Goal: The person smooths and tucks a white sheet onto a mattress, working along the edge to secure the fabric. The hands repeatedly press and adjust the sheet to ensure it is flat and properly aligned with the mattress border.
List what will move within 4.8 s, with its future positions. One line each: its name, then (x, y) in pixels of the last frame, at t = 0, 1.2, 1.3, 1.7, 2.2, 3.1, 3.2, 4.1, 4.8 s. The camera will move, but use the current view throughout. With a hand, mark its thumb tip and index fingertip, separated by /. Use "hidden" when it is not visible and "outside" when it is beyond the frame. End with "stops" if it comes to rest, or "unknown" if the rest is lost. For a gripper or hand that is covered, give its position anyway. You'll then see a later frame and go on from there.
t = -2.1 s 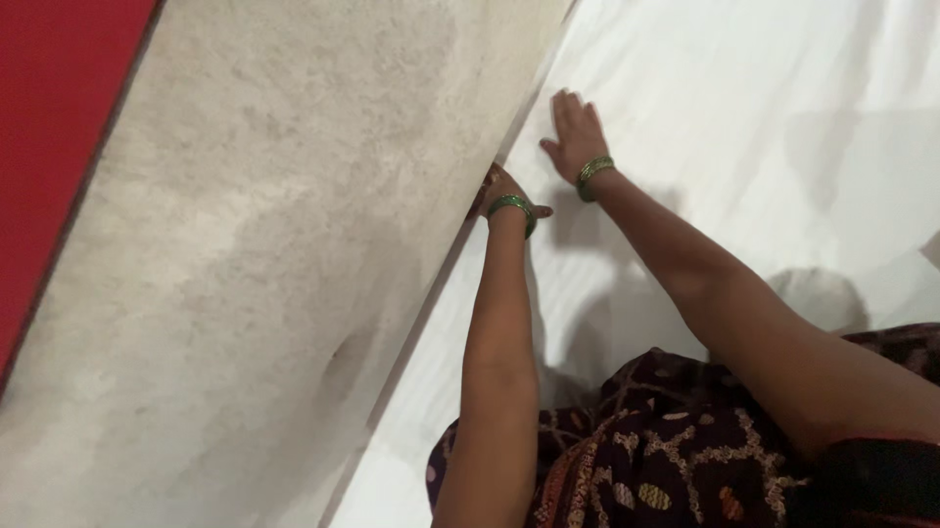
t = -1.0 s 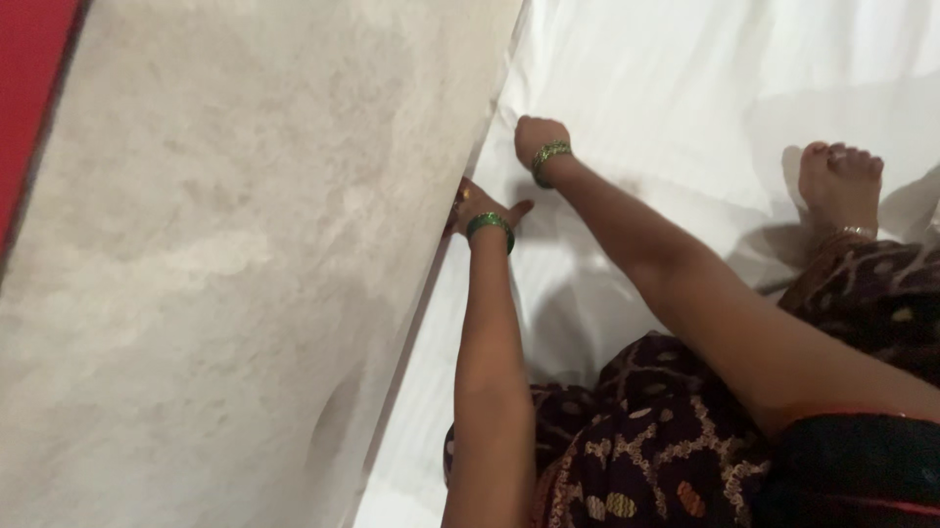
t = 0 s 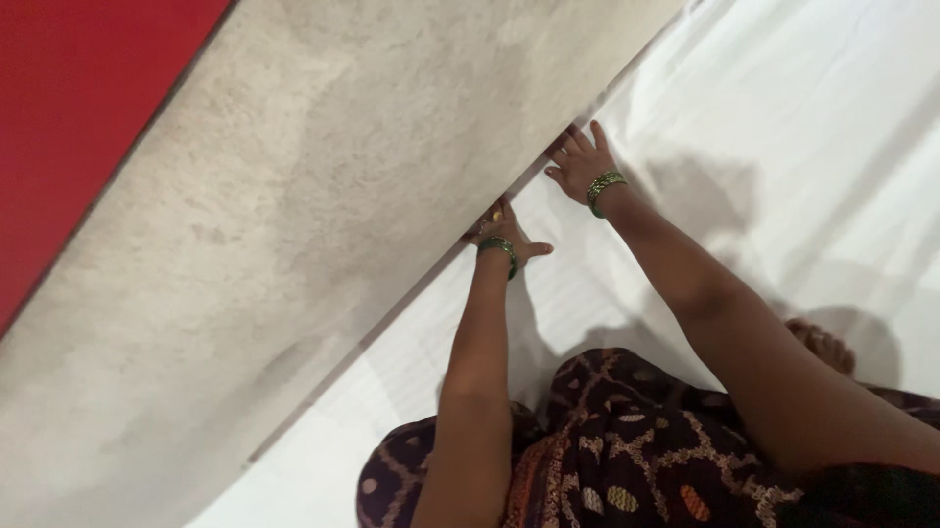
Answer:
white bed sheet: (690, 213) (595, 306) (596, 303) (596, 307) (592, 307) (600, 300) stops
left hand: (554, 255)/(494, 186) (542, 235)/(498, 195) (541, 237)/(502, 203) (537, 237)/(502, 194) (546, 238)/(493, 204) (540, 218)/(506, 182) (548, 223)/(495, 184) (564, 226)/(509, 166) (574, 233)/(515, 178)
right hand: (548, 172)/(548, 146) (520, 221)/(514, 190) (521, 219)/(516, 191) (519, 223)/(509, 191) (530, 213)/(523, 182) (536, 212)/(530, 189) (536, 207)/(529, 178) (534, 199)/(538, 176) (536, 198)/(528, 168)

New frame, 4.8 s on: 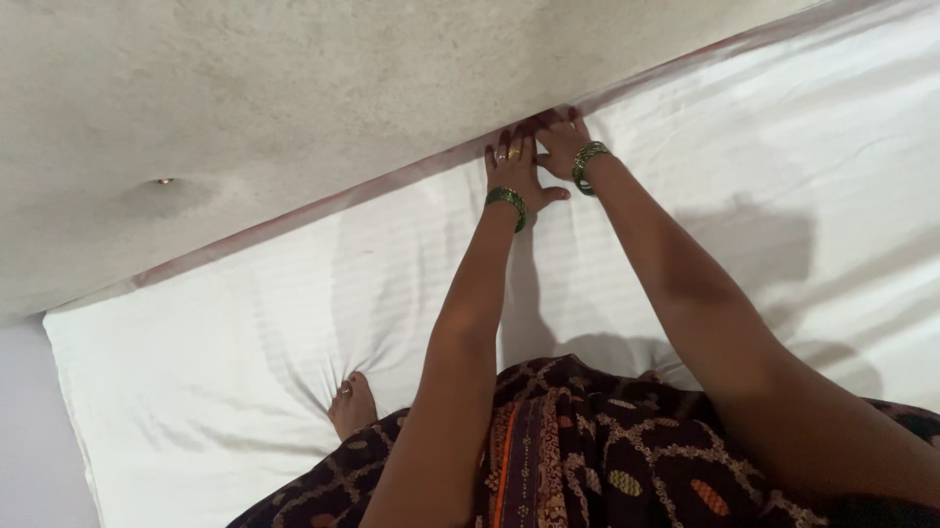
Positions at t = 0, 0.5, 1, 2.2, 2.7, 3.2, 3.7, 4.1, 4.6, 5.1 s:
left hand: (570, 200)/(527, 128) (564, 203)/(532, 116) (577, 192)/(547, 114) (567, 201)/(541, 132) (575, 203)/(543, 116) (570, 205)/(545, 118) (577, 187)/(549, 121) (566, 183)/(530, 122) (568, 182)/(536, 118) (569, 184)/(526, 123)
right hand: (534, 161)/(533, 128) (542, 165)/(556, 111) (549, 159)/(552, 117) (546, 165)/(562, 119) (553, 168)/(551, 120) (554, 169)/(570, 110) (556, 171)/(564, 104) (553, 172)/(562, 113) (547, 160)/(564, 124) (543, 158)/(557, 117)

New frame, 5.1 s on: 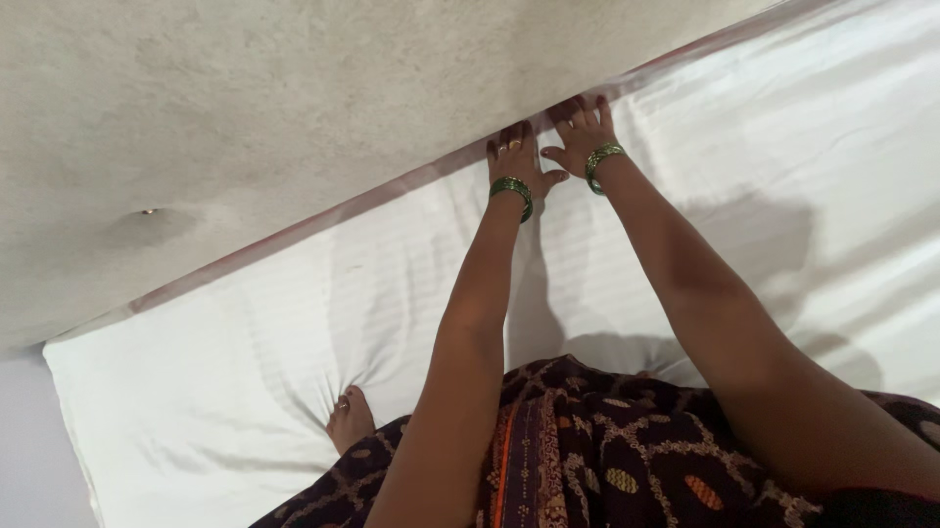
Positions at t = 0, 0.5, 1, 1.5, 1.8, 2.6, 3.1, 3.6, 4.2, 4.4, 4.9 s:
white bed sheet: (576, 267) (567, 263) (577, 264) (576, 260) (576, 260) (578, 269) (579, 273) (579, 274) (586, 284) (577, 288) (576, 298)
left hand: (570, 178)/(524, 118) (564, 180)/(526, 108) (564, 177)/(520, 111) (580, 166)/(541, 104) (580, 176)/(540, 100) (572, 181)/(527, 128) (561, 199)/(522, 145) (556, 208)/(521, 141) (548, 221)/(510, 143) (532, 177)/(502, 138) (530, 182)/(502, 136)
right hand: (543, 154)/(555, 111) (539, 152)/(556, 117) (550, 152)/(561, 104) (553, 143)/(565, 92) (553, 149)/(564, 105) (543, 153)/(560, 103) (539, 155)/(554, 104) (545, 164)/(564, 117) (526, 171)/(538, 133) (521, 174)/(529, 137) (516, 186)/(523, 138)

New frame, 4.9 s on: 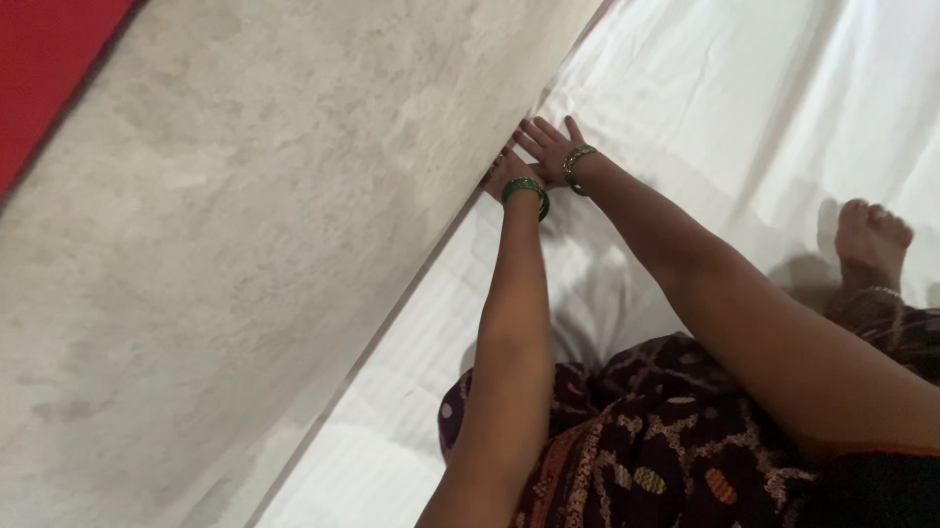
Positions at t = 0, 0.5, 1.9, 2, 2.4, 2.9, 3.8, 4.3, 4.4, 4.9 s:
white bed sheet: (624, 264) (604, 246) (609, 250) (610, 252) (603, 256) (610, 251) (601, 249) (608, 247) stops
left hand: (537, 171)/(495, 141) (551, 169)/(491, 132) (553, 177)/(494, 140) (553, 179)/(495, 137) (559, 178)/(502, 133) (559, 173)/(502, 129) (543, 178)/(510, 128) (558, 156)/(503, 119) (560, 150)/(502, 121) (563, 157)/(514, 120)
right hand: (525, 181)/(515, 133) (522, 156)/(511, 120) (530, 148)/(515, 107) (533, 152)/(523, 117) (531, 158)/(525, 127) (535, 154)/(523, 119) (543, 124)/(544, 106) (538, 127)/(528, 95) stops

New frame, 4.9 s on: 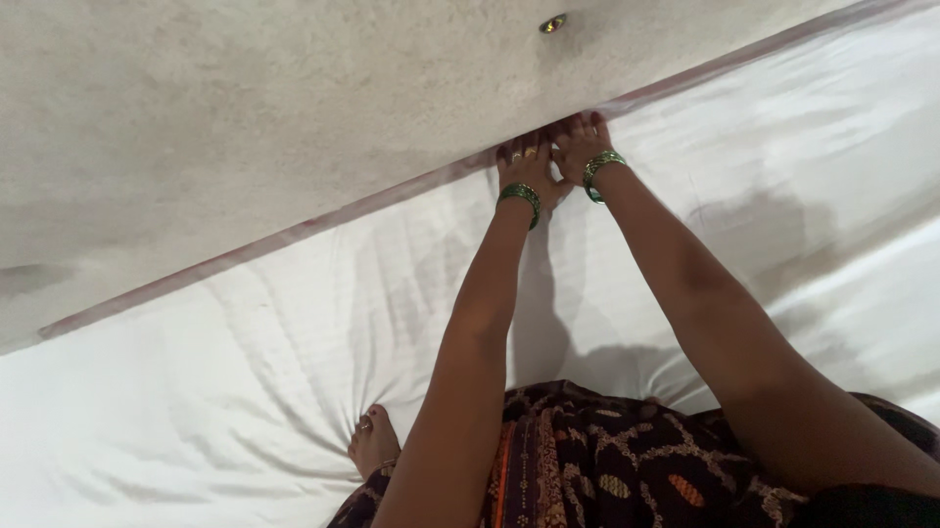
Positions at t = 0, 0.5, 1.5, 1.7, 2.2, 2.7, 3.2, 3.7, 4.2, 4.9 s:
left hand: (574, 186)/(544, 133) (575, 188)/(541, 140) (575, 187)/(544, 134) (574, 194)/(545, 138) (577, 200)/(546, 127) (579, 185)/(554, 124) (579, 182)/(547, 113) (574, 184)/(547, 113) (569, 181)/(530, 118) (579, 179)/(548, 112)

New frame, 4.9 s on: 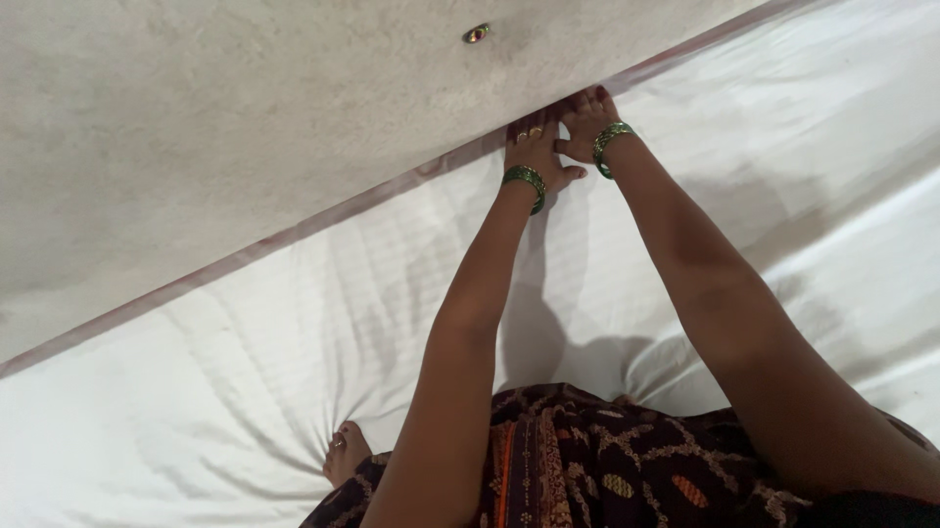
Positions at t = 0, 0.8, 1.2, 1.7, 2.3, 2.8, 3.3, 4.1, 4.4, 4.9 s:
left hand: (586, 178)/(553, 108) (581, 189)/(547, 104) (581, 190)/(544, 110) (590, 174)/(538, 111) (589, 178)/(551, 106) (584, 182)/(552, 116) (599, 182)/(562, 108) (583, 194)/(555, 125) stops

